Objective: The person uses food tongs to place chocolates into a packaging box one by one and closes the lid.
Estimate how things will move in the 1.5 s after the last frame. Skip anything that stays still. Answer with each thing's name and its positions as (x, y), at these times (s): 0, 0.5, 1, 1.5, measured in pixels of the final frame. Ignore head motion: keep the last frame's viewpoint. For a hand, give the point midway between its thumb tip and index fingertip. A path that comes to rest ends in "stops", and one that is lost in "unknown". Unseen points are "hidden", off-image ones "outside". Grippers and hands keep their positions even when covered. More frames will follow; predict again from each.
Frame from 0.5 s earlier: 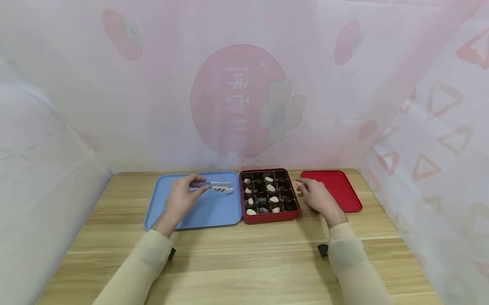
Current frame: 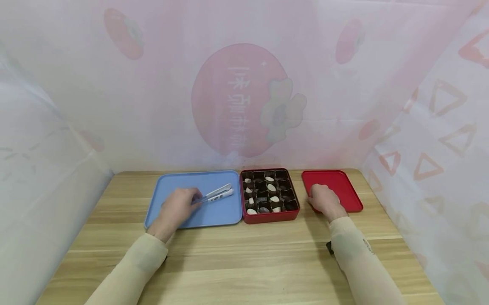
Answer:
red square box lid: (332, 190) (330, 184) (316, 176) (293, 156)
left hand: (196, 201) (196, 206) (204, 195) (228, 180)
right hand: (304, 200) (311, 194) (324, 171) (312, 161)

